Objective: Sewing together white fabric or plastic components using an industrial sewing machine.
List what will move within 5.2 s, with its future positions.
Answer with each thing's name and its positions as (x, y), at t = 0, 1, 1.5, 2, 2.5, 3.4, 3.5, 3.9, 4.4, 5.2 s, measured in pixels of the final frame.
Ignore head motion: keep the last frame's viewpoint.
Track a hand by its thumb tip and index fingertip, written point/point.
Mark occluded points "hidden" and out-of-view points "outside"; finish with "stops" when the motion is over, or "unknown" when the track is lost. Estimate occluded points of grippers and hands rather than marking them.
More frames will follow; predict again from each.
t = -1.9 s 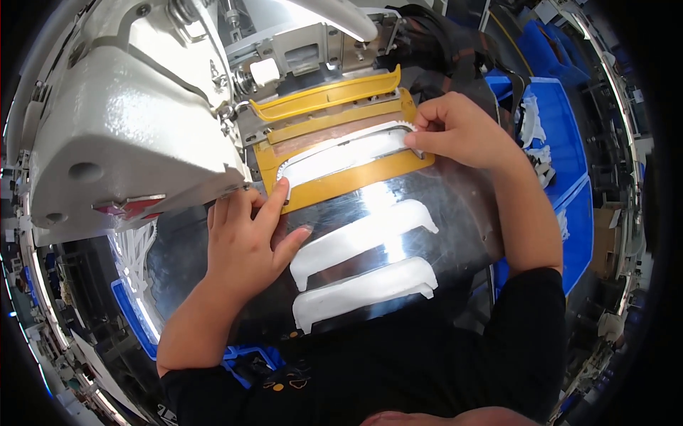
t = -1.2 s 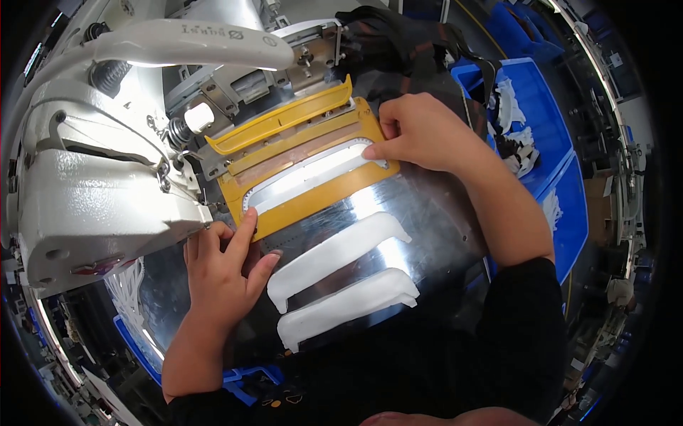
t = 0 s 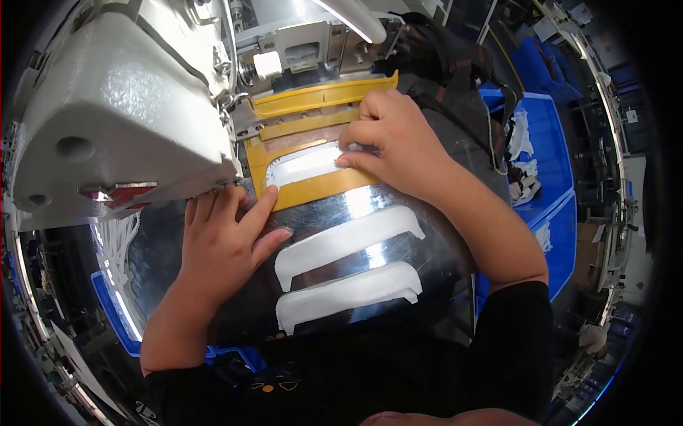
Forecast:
white curved fabric piece: (348, 235) (337, 237) (336, 204) (334, 152) (338, 155) (337, 156) (343, 155) (338, 156) (338, 156) hidden
dark striped fabric piece: hidden hidden hidden hidden hidden hidden hidden (462, 104) (454, 109) (321, 160)
left hand: (281, 238)/(270, 195) (300, 247)/(286, 243) (235, 228)/(243, 220) (261, 212)/(263, 176) (275, 227)/(272, 194) (263, 223)/(267, 188) (272, 223)/(273, 183) (263, 230)/(260, 198) (257, 229)/(254, 200) (274, 229)/(270, 206)
right hand: (344, 165)/(353, 143) (341, 251)/(317, 220) (399, 209)/(403, 200) (386, 143)/(409, 153) (393, 148)/(412, 154) (408, 158)/(406, 148) (409, 162)/(399, 151) (430, 112)/(435, 95) (441, 91)/(449, 88) (299, 161)/(307, 152)

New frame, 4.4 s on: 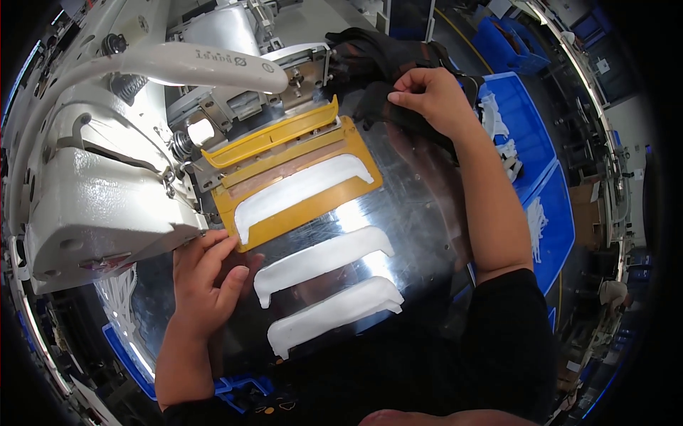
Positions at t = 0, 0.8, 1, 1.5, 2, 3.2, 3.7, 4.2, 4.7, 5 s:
dark striped fabric piece: (408, 115) (282, 196) (281, 199) (290, 192) (292, 193) (302, 187) (299, 189) (295, 190) (303, 187) (303, 187)
left hand: (239, 268)/(232, 242) (254, 265)/(247, 246) (254, 267)/(247, 244) (257, 266)/(249, 231) (257, 266)/(252, 234) (249, 265)/(243, 240) (248, 267)/(240, 241) (247, 270)/(239, 243) (255, 276)/(251, 250) (254, 269)/(251, 246)
right hand: (392, 99)/(401, 94) (265, 200)/(271, 190) (264, 200)/(270, 190) (265, 199)/(270, 188) (263, 202)/(278, 189) (346, 169)/(374, 165) (373, 179)/(356, 163) (388, 192)/(377, 183) (368, 148)/(366, 142) (384, 75)/(369, 98)

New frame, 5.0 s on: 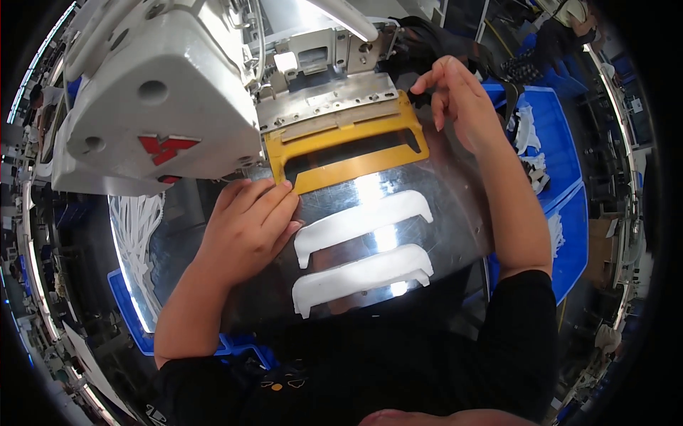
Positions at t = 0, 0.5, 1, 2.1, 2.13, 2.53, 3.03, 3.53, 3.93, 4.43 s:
yellow hinged sewing template: (346, 143) (346, 143) (346, 143) (308, 159) (307, 159) (325, 145) (323, 123) (319, 128) stops
left hand: (290, 221)/(292, 197) (297, 221)/(295, 201) (294, 216)/(285, 184) (312, 234)/(306, 189) (314, 234)/(308, 190) (320, 245)/(314, 205) (303, 228)/(291, 187) (294, 218)/(272, 179) (295, 218)/(270, 176) (292, 217)/(263, 173)
right hand: (442, 61)/(425, 80) (415, 95)/(411, 105) (394, 134)/(397, 130) (364, 204)/(350, 175) (365, 204)/(351, 174) (379, 185)/(372, 158) (376, 159)/(368, 132) (374, 159)/(367, 135) (373, 163)/(365, 141) (369, 174)/(355, 151)

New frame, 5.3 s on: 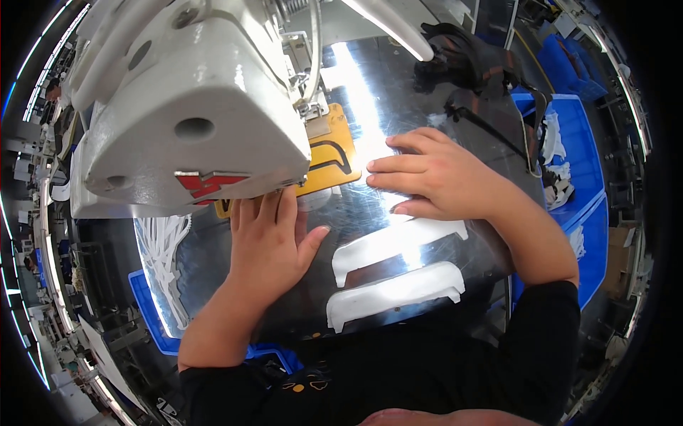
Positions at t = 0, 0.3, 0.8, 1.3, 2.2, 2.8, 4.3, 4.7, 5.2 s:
yellow hinged sewing template: (288, 175) (288, 175) (288, 175) (288, 175) (288, 175) (288, 175) (375, 159) (380, 140) (380, 140)
white curved fabric piece: (398, 239) (398, 239) (398, 239) (398, 239) (393, 240) (382, 245) stops
left hand: (319, 231)/(289, 182) (317, 232)/(285, 184) (319, 229)/(278, 173) (319, 230)/(280, 175) (333, 252)/(295, 200) (349, 264)/(330, 203) (337, 253)/(328, 216) (332, 249)/(323, 210) (336, 249)/(324, 208)

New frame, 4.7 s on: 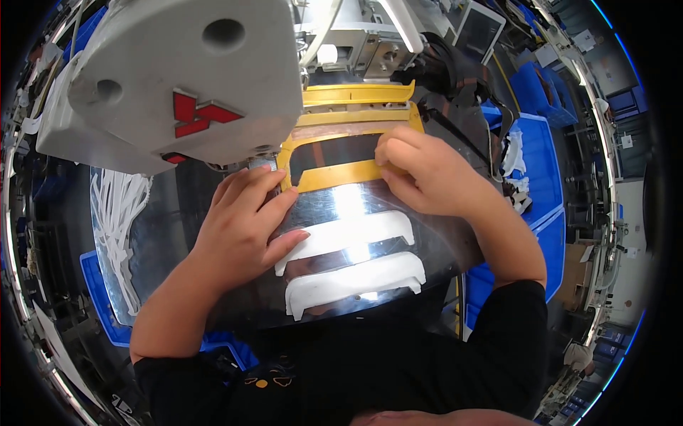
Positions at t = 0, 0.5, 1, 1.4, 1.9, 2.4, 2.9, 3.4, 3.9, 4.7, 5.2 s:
dark striped fabric piece: (348, 150) (348, 150) (352, 215) (84, 241) hidden hidden hidden hidden hidden hidden hidden
narrow white notched strip: hidden hidden hidden hidden (122, 189) (104, 183) (206, 258) (353, 143) (347, 141) stops
left hand: (293, 234)/(288, 193) (298, 234)/(289, 191) (296, 226)/(294, 224) (76, 298)/(78, 292) (127, 256)/(114, 243) (71, 239)/(70, 232) (166, 317)/(159, 315) (277, 193)/(279, 172) (281, 205)/(280, 162) (291, 217)/(283, 179) (294, 217)/(287, 179)
right hand: (388, 175)/(386, 165) (371, 146)/(372, 123) (412, 192)/(410, 177) (406, 153)/(402, 139) (392, 159)/(388, 147) (384, 179)/(383, 167) (380, 202)/(375, 171) (393, 146)/(394, 120) (398, 150)/(417, 149) (405, 154)/(434, 148) (374, 184)/(366, 162)

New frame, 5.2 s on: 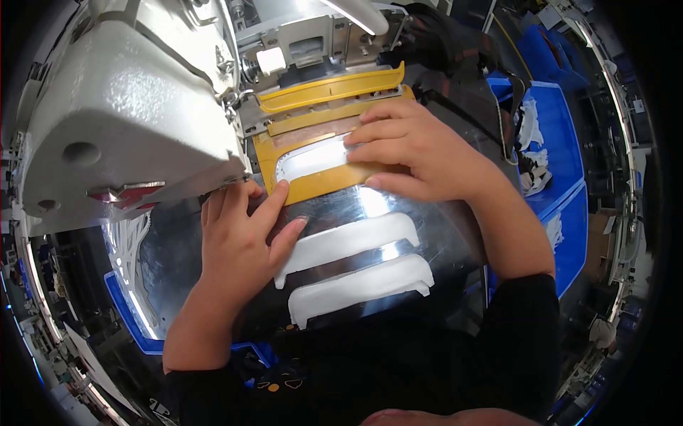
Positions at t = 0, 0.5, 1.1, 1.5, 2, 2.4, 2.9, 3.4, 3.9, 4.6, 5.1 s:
white curved fabric piece: (347, 239) (347, 239) (347, 231) (331, 238) (322, 242) (332, 205) (345, 144) (346, 147) stops
left hand: (292, 226)/(279, 188) (291, 236)/(272, 224) (307, 244)/(298, 238) (282, 241)/(284, 232) (281, 293)/(289, 282) (258, 252)/(259, 231) (268, 205)/(271, 173) (275, 219)/(276, 183) (285, 223)/(280, 181) (281, 227)/(281, 190) (273, 224)/(277, 191)
right hand: (372, 183)/(360, 160) (365, 183)/(360, 158) (355, 252)/(330, 221) (385, 240)/(374, 226) (358, 259)/(316, 216) (385, 212)/(383, 212) (392, 128)/(413, 139) (394, 134)/(416, 143) (393, 137)/(418, 145) (400, 136)/(421, 140) (404, 150)/(425, 147)

